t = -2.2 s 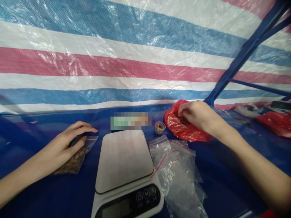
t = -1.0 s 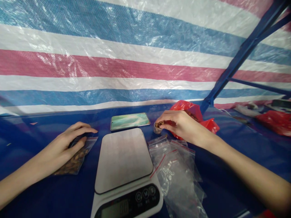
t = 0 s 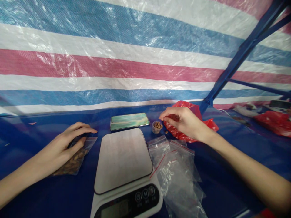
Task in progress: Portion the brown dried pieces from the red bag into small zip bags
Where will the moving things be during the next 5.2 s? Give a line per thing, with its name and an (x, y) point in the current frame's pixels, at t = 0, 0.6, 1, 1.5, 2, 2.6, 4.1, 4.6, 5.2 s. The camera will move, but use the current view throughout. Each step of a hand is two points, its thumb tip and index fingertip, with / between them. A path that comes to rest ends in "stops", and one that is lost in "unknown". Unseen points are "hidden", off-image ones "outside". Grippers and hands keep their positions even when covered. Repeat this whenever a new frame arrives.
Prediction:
small clear plastic cup: (157, 127) (157, 127) (157, 127) (157, 127) (157, 127) (156, 124) (130, 141) stops
small clear zip bag: hidden hidden hidden hidden hidden hidden (172, 167) (122, 136) (115, 143)
bunch of brown dried pieces: (157, 126) (157, 126) (157, 126) (157, 126) (157, 126) (156, 123) (126, 139) stops
left hand: (87, 137)/(97, 134) (87, 137)/(97, 134) (88, 137)/(97, 134) (86, 142)/(99, 135) (87, 142)/(98, 136) (87, 139)/(97, 133) (82, 136)/(100, 128) (129, 130)/(124, 132) (109, 138)/(126, 128)
right hand: (165, 120)/(160, 121) (161, 120)/(161, 123) (158, 118)/(156, 121) (180, 208)/outside (170, 183)/(171, 203) (150, 129)/(145, 115) (166, 154)/(170, 153) (106, 141)/(118, 124) (121, 161)/(108, 163)

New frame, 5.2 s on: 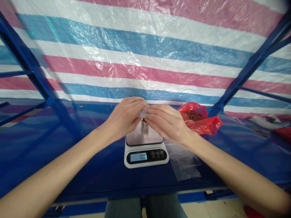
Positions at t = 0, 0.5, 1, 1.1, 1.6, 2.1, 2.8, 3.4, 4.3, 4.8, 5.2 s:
small clear plastic cup: (145, 126) (145, 126) (145, 126) (145, 126) (145, 126) (145, 126) (145, 118) (146, 122) (132, 109) (159, 105) (165, 116)
small clear zip bag: (144, 114) (132, 111) (123, 110) (122, 110) (124, 113) (124, 112) (127, 115) (130, 116) (130, 113) (125, 110) (124, 109)
left hand: (138, 114)/(150, 108) (135, 111)/(142, 109) (126, 106)/(129, 105) (125, 107)/(127, 107) (126, 110)/(128, 111) (127, 110)/(128, 111) (129, 113)/(131, 113) (132, 114)/(136, 113) (134, 116)/(138, 114) (134, 110)/(134, 108) (137, 110)/(133, 108)
right hand: (149, 121)/(142, 121) (145, 118)/(135, 119) (156, 99)/(151, 101) (154, 101)/(151, 103) (167, 119)/(167, 117) (153, 104)/(153, 106) (144, 116)/(146, 117) (144, 127)/(145, 118) (132, 112)/(124, 111) (157, 102)/(158, 104) (171, 118)/(171, 116)

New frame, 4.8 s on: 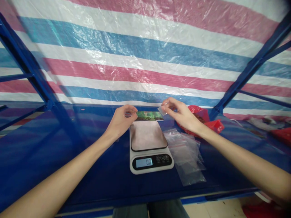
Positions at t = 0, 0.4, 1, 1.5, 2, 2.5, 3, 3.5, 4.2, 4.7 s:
small clear plastic cup: (163, 110) (168, 120) stops
small clear zip bag: (129, 114) (128, 113) (131, 115) (139, 117) (151, 123) (147, 124) (152, 129) (154, 132) (136, 106) (113, 119)
bunch of brown dried pieces: hidden hidden hidden (135, 116) (140, 122) (144, 129) (152, 136) (153, 140) (137, 114) (109, 126)
left hand: (138, 114)/(138, 112) (141, 114)/(136, 112) (141, 116)/(139, 113) (149, 120)/(145, 109) (163, 129)/(153, 116) (146, 112)/(145, 120) (148, 114)/(147, 122) (153, 118)/(151, 127) (128, 97)/(132, 101) (119, 107)/(116, 114)
right hand: (161, 107)/(162, 108) (175, 122)/(174, 120) (183, 128)/(176, 124) (153, 118)/(150, 112) (157, 113)/(160, 117) (155, 116)/(157, 125) (158, 115)/(161, 123) (157, 119)/(158, 127) (174, 105)/(174, 112) (186, 121)/(180, 117)

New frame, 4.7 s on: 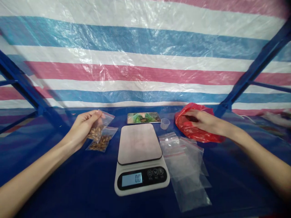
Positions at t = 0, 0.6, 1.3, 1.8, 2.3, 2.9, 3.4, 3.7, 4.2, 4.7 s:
small clear zip bag: (98, 126) (108, 134) stops
bunch of brown dried pieces: (95, 134) (103, 140) (103, 140) (103, 140) (103, 140) (103, 140) hidden hidden hidden hidden
pinch of brown dried pieces: hidden hidden hidden (187, 112) (191, 103) (167, 109) (163, 119) stops
left hand: (106, 112)/(103, 119) (109, 119)/(110, 116) (110, 120)/(113, 118) (107, 120)/(112, 119) (107, 119)/(112, 118) (108, 121)/(114, 121) (111, 124)/(117, 124) (112, 125)/(117, 125) stops
right hand: (187, 122)/(180, 118) (186, 117)/(181, 118) (188, 110)/(186, 111) (188, 113)/(185, 112) (194, 105)/(189, 105) (169, 110)/(167, 111) (167, 120)/(164, 123) (166, 121)/(160, 125) (170, 114)/(165, 116) (175, 132)/(169, 126)

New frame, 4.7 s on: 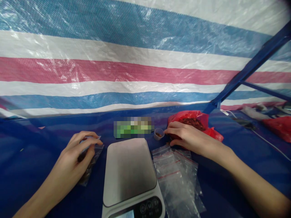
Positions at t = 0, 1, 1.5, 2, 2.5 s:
right hand: (169, 142)/(163, 136) (165, 127)/(163, 127) (158, 132)/(157, 133) (162, 130)/(161, 133) (162, 142)/(168, 143)

